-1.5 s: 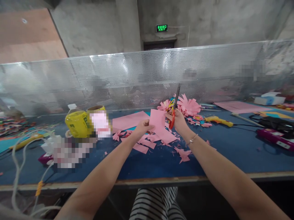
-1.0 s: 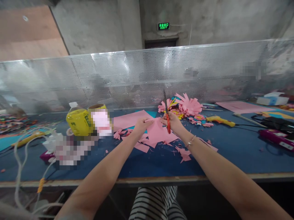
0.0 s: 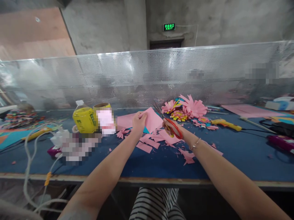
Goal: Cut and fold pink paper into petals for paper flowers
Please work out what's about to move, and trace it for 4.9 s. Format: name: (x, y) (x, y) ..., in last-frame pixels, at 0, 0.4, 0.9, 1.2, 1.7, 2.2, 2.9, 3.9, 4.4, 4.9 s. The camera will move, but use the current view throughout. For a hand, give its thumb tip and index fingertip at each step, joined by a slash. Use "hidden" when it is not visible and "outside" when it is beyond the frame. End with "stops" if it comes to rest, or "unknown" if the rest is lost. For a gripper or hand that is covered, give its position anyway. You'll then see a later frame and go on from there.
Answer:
scissors with red and yellow handles: (167, 122) (166, 124) (167, 123) (166, 122) (165, 121) (174, 119) (183, 129) stops
small pink paper square: (153, 120) (151, 120) (154, 122) (154, 122) (154, 122) (154, 124) (157, 125) (158, 123) (159, 122) (156, 124)
left hand: (146, 114)/(146, 116) (145, 113)/(146, 115) (149, 115)/(149, 117) (149, 115)/(149, 117) (150, 115)/(150, 116) (149, 118)/(150, 118) (154, 123)/(151, 117) (156, 119)/(152, 123) (156, 120)/(154, 123) (154, 118)/(154, 122)
right hand: (162, 119)/(165, 126) (161, 122)/(165, 130) (162, 120)/(166, 130) (161, 120)/(165, 129) (159, 122)/(164, 129) (168, 117)/(169, 119) (165, 121)/(165, 121) (165, 121)/(160, 114) (167, 120)/(163, 113) (163, 125)/(154, 117)

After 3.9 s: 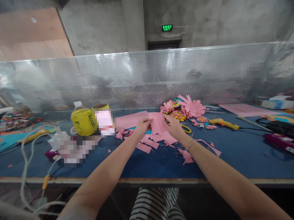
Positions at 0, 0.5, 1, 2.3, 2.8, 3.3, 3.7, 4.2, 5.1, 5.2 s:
small pink paper square: (157, 123) (159, 122) (155, 124) (156, 120) (162, 118) (163, 127) (160, 119) (159, 124) (156, 125) (156, 125)
right hand: (164, 121)/(159, 114) (165, 120)/(162, 113) (162, 125)/(153, 117) (161, 123)/(160, 119) (171, 114)/(173, 111) (169, 113)/(172, 109) (167, 116)/(166, 114) (165, 120)/(161, 115) (157, 128)/(152, 127) (156, 130)/(152, 128)

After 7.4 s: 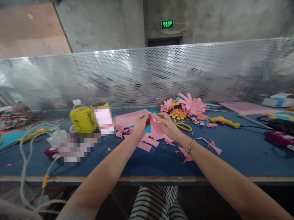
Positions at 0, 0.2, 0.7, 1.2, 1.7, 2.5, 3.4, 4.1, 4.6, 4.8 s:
small pink paper square: (155, 125) (155, 125) (156, 122) (155, 121) (155, 121) (157, 119) (161, 122) (162, 124) stops
left hand: (151, 114)/(151, 117) (152, 114)/(152, 117) (153, 114)/(154, 116) (154, 115)/(155, 115) (154, 115)/(155, 115) (156, 117)/(155, 112) (159, 121)/(158, 117) (159, 122)/(161, 119) (161, 122)/(161, 119) (163, 123)/(159, 119)
right hand: (159, 122)/(152, 115) (157, 122)/(153, 113) (157, 125)/(153, 113) (157, 126)/(153, 114) (157, 126)/(153, 114) (158, 123)/(155, 112) (162, 116)/(161, 110) (164, 115)/(164, 115) (165, 114)/(164, 113) (165, 114)/(164, 113)

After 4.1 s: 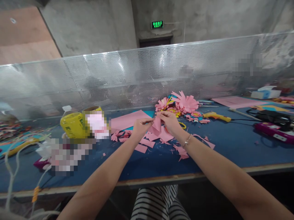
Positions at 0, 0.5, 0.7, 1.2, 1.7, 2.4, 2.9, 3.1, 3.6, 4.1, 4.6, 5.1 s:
small pink paper square: (156, 124) (156, 124) (156, 124) (155, 123) (154, 123) (153, 123) (153, 123) (154, 123) (153, 123) (152, 124) (151, 124) (148, 122)
left hand: (153, 122)/(155, 119) (155, 122)/(155, 119) (157, 123)/(153, 120) (153, 121)/(152, 123) (151, 119)/(150, 120) (150, 120)/(151, 119) (150, 120)/(151, 119) (150, 120)/(152, 119) (149, 120)/(150, 119) (150, 119)/(152, 118) (149, 119)/(150, 118) (146, 116)/(146, 115)
right hand: (158, 115)/(157, 115) (158, 114)/(157, 113) (158, 114)/(157, 113) (159, 113)/(158, 111) (159, 113)/(159, 111) (160, 113)/(160, 111) (160, 113)/(160, 112) (160, 113)/(159, 110) (161, 111)/(160, 113) (156, 117)/(156, 118) (152, 123)/(154, 120) (150, 131)/(153, 128)

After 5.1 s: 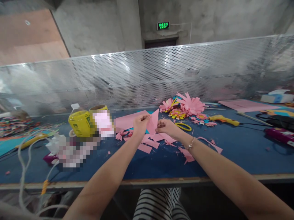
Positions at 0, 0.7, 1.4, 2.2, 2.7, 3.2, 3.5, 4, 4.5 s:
small pink paper square: (153, 122) (158, 124) (160, 131) (154, 126) (151, 122) (150, 121) (156, 128) (156, 135) (153, 127)
left hand: (152, 116)/(152, 116) (155, 119)/(157, 118) (161, 123)/(160, 125) (150, 117)/(150, 119) (146, 114)/(147, 115) (145, 113)/(145, 115) (154, 118)/(154, 120) (156, 120)/(155, 125) (146, 114)/(146, 117)
right hand: (156, 131)/(158, 128) (161, 119)/(164, 122) (162, 120)/(164, 124) (159, 124)/(161, 128) (159, 123)/(159, 125) (159, 123)/(161, 127) (160, 121)/(161, 125) (159, 127)/(160, 130) (160, 125)/(162, 128)

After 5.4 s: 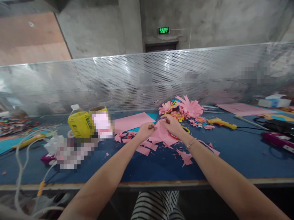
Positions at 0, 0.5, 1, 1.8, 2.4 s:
scissors with red and yellow handles: (177, 133) (172, 130) (169, 130) (162, 129) (161, 128)
small pink paper square: (159, 131) (150, 118) (140, 112) (147, 114) (147, 113)
left hand: (157, 127)/(154, 129) (150, 121)/(148, 122) (142, 117)/(142, 117) (147, 119)/(149, 122) (148, 119)/(148, 122)
right hand: (163, 123)/(162, 119) (173, 133)/(175, 133) unknown

